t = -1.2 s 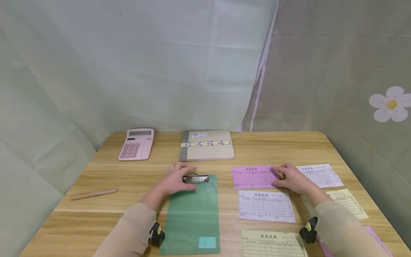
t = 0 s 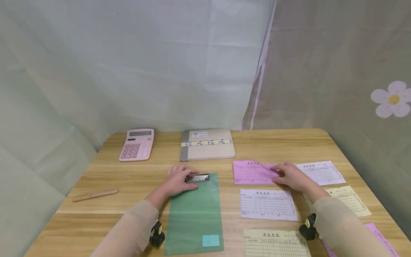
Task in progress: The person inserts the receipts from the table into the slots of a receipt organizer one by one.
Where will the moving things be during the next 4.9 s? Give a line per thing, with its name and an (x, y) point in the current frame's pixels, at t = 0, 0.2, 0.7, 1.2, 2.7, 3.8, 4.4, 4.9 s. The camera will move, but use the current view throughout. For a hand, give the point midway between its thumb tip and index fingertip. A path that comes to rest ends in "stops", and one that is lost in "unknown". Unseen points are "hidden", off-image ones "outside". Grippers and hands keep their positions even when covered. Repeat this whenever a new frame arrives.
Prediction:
pink receipt: (256, 173) (256, 172) (256, 174) (255, 172) (229, 189) (203, 202) (200, 203) (198, 202)
right hand: (264, 174) (264, 174) (265, 173) (262, 170) (236, 180) (212, 192) (205, 191) (205, 191)

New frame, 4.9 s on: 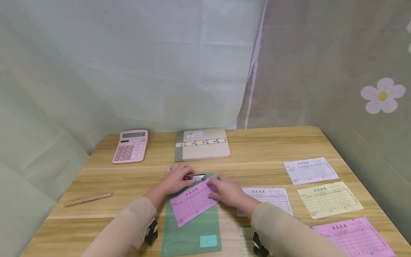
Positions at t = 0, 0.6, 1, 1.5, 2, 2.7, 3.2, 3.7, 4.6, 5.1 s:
pink receipt: (194, 202) (191, 197) (191, 196) (191, 190) stops
right hand: (200, 191) (199, 189) (198, 188) (198, 185) (199, 185) (234, 186) (258, 196) (273, 203) stops

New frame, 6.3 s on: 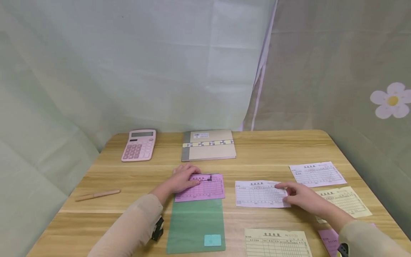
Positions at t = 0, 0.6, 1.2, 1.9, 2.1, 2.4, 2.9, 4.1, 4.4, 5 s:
white receipt: (262, 194) (258, 190) (239, 188) (207, 198) (203, 198) (202, 199) (199, 199) (199, 189) stops
right hand: (272, 194) (265, 184) (245, 181) (214, 191) (211, 190) (208, 192) (205, 193) (205, 187) (207, 188) (243, 181)

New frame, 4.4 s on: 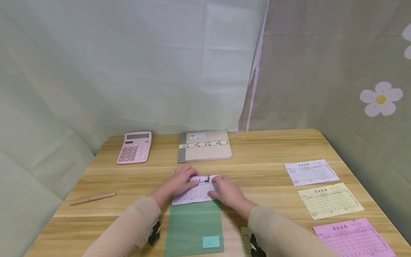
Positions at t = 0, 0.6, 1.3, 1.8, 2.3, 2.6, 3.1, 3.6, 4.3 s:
white receipt: (311, 173) (311, 173) (311, 173) (311, 173) (309, 173) (309, 173) (305, 172) (305, 171) (292, 168)
right hand: (203, 188) (240, 180) (282, 170) (308, 173) (315, 174) (317, 172) (313, 173) (311, 172) (299, 167)

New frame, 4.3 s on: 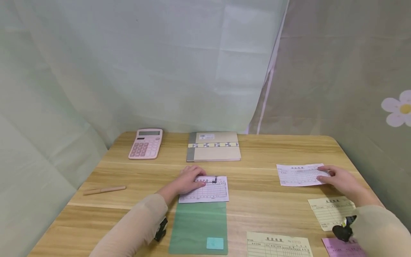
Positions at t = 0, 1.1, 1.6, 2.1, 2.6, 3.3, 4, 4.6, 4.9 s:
white receipt: (302, 175) (258, 169) (234, 193) (216, 199) (206, 201) (204, 202) (202, 198) (202, 190) (202, 189)
right hand: (310, 174) (266, 164) (239, 181) (227, 193) (217, 196) (212, 196) (211, 194) (210, 190) (210, 190)

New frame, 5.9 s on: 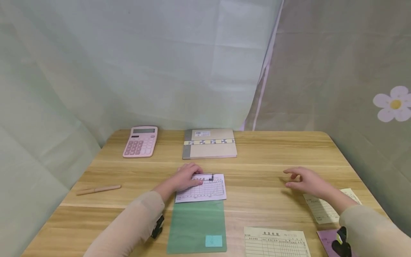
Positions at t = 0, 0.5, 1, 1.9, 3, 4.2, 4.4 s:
yellow receipt: (331, 207) (331, 207) (331, 207) (329, 201) (305, 190) (256, 176) (250, 178)
right hand: (278, 179) (306, 186) (334, 197) (338, 200) (316, 189) (265, 171) (258, 172)

